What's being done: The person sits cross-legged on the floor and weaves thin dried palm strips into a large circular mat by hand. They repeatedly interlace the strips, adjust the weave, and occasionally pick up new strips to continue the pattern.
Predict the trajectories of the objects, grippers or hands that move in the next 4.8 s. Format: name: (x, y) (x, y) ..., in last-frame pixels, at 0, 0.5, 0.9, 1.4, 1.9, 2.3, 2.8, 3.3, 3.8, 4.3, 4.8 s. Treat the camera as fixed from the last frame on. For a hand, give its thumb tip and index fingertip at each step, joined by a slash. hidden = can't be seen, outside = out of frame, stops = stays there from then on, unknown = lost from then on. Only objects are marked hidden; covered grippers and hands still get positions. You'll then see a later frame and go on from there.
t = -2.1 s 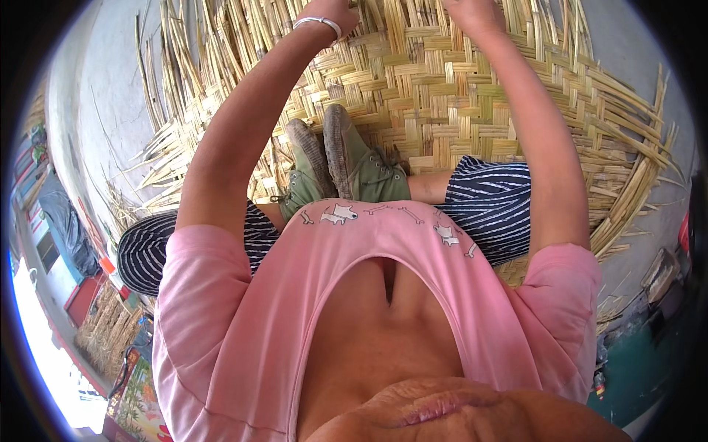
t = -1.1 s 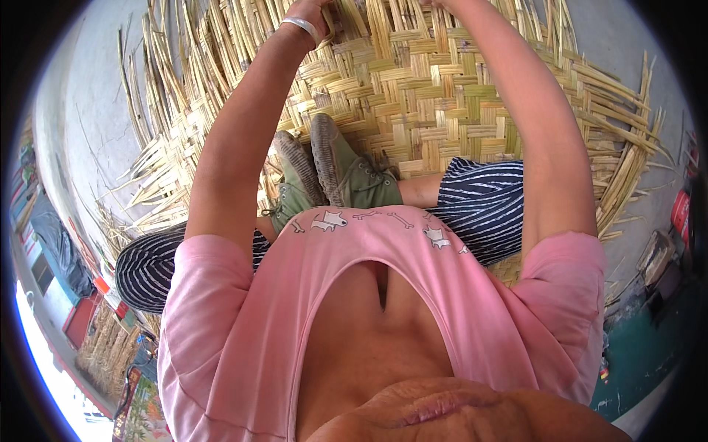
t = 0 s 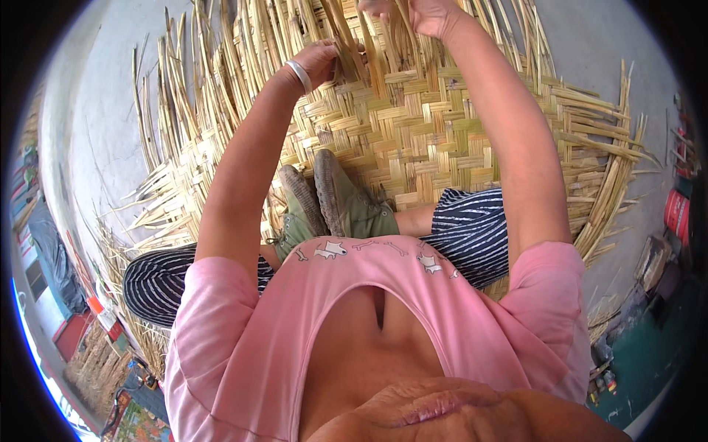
long dried palm strip: hidden hidden (379, 41) (424, 37) (413, 42) (422, 52) (424, 47) (424, 45) (431, 49) (439, 57) (439, 53)
left hand: (349, 43)/(360, 45) (357, 55)/(360, 54) (344, 64)/(354, 54) (350, 54)/(350, 55) (356, 61)/(346, 61) (368, 67)/(346, 61) (368, 47)/(333, 42) (389, 28)/(382, 21) (412, 28)/(406, 31) (381, 33)/(369, 21) (402, 91)/(382, 63)
right hand: outside (365, 12)/(358, 5) (389, 17)/(383, 14) (463, 25)/(460, 27) (424, 35)/(426, 33) (431, 55)/(437, 56) (423, 46)/(429, 48) (426, 43)/(430, 44) (431, 46)/(435, 46) (437, 59)/(441, 60) (436, 56)/(442, 60)

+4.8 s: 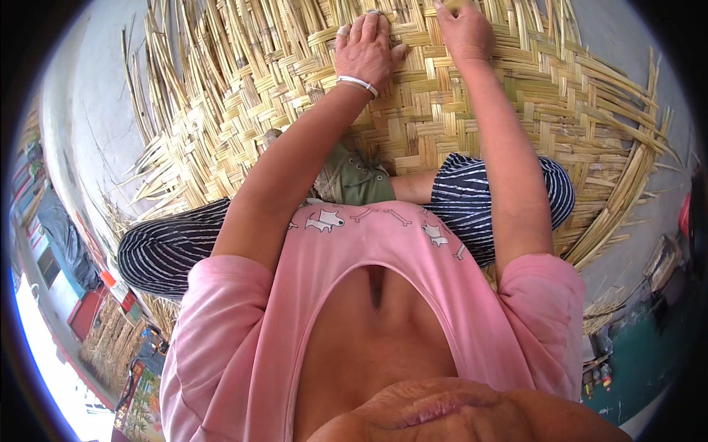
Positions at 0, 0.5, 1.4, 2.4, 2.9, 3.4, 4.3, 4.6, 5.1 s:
long dried palm strip: (448, 6) (462, 10) (503, 26) (497, 19) (498, 15) (503, 14) (554, 45) (495, 28) (495, 28)
left hand: (405, 45)/(382, 15) (404, 61)/(387, 29) (373, 34)/(350, 29) outside outside outside (478, 26)/(471, 19) outside (460, 1)/outside
right hand: (444, 8)/(452, 13) (442, 11)/(457, 23) (612, 52)/(611, 57) (599, 36)/(588, 29) (596, 32)/(586, 23) (597, 29)/(589, 24) (615, 41)/(611, 37) outside outside

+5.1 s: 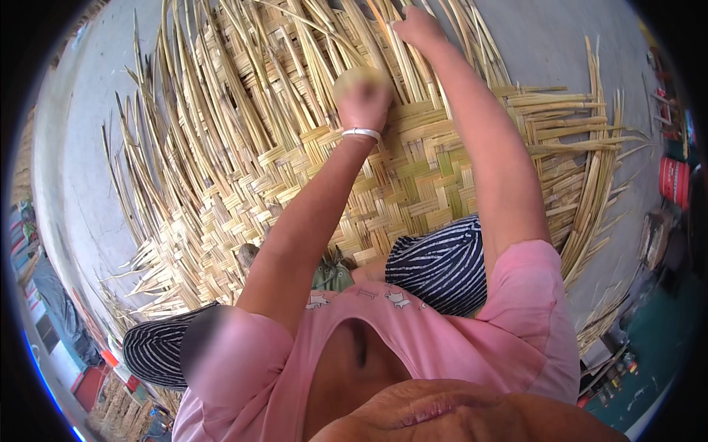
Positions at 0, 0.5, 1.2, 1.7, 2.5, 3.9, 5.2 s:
left hand: (388, 83)/(371, 83) (394, 89)/(376, 82) (385, 85)/(377, 93) (386, 80)/(381, 82) (397, 72)/(399, 71) (457, 82)/(447, 79) (449, 79)/(437, 74)
right hand: (395, 22)/(408, 14) (397, 12)/(391, 18) (411, 16)/(412, 9) (409, 55)/(415, 46) (498, 42)/(498, 38) (521, 44)/(528, 37) (459, 49)/(456, 59)

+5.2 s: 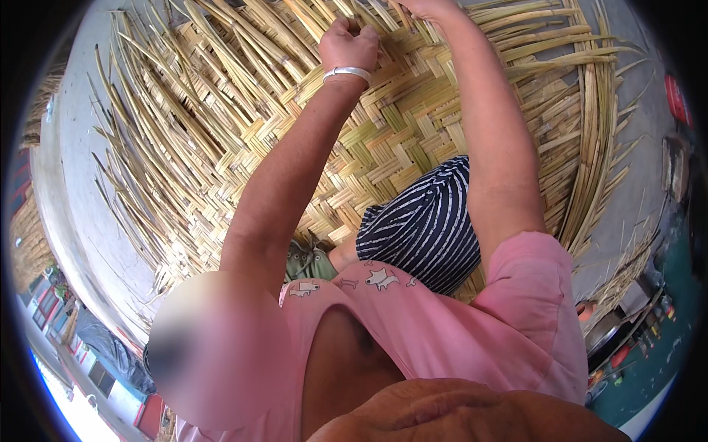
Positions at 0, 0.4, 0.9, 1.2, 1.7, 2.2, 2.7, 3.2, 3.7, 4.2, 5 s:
left hand: (373, 27)/(364, 27) (371, 28)/(366, 33) (372, 27)/(365, 30) (373, 22)/(365, 23) (369, 22)/(364, 29) (379, 24)/(373, 21) (378, 24)/(377, 23) (374, 47)/(359, 25) (390, 60)/(380, 39) (382, 60)/(376, 37) (429, 19)/(425, 6)
right hand: outside/(388, 5) outside/(392, 6) (386, 3)/(397, 4) (380, 6)/outside (375, 14)/(371, 6) (375, 12)/(370, 4) outside outside (441, 2)/outside outside outside

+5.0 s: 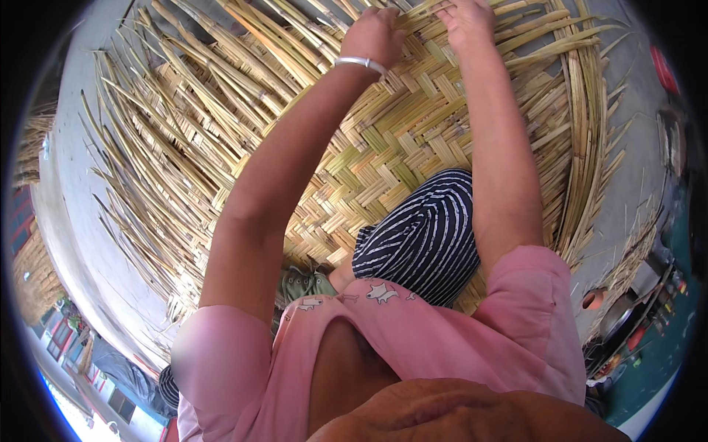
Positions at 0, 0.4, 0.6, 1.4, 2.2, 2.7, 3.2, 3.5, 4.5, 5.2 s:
left hand: (399, 30)/(394, 17) (409, 30)/(398, 27) (397, 20)/(385, 21) (390, 20)/(386, 28) (388, 21)/(380, 13) (393, 21)/(387, 21) outside outside outside outside
right hand: outside outside outside outside outside outside outside outside outside/(401, 2) (402, 5)/(393, 4)

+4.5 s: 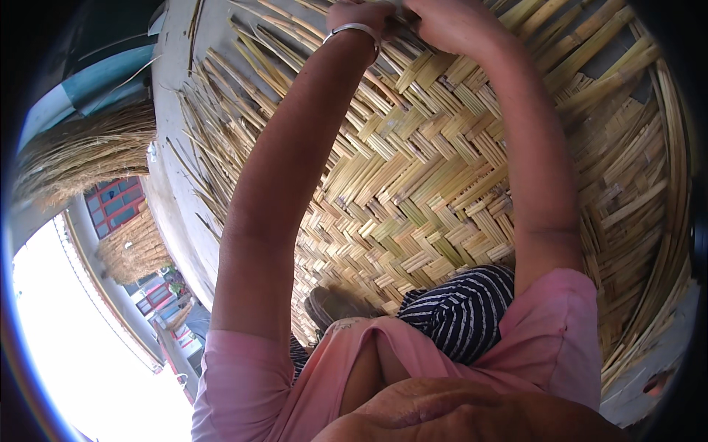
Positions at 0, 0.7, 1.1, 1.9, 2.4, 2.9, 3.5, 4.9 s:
left hand: (391, 5)/(384, 7) (379, 16)/(373, 16) (467, 94)/(435, 58) (447, 154)/(414, 109) (440, 140)/(420, 107) (430, 208)/(414, 174) (365, 257)/(362, 239) (308, 187)/(307, 179)
right hand: (428, 21)/(426, 24) (426, 29)/(420, 28) (433, 28)/(437, 32) (406, 21)/(409, 12) (407, 17)/(419, 5) (417, 50)/(417, 20) (380, 217)/(368, 188) (342, 245)/(333, 228)

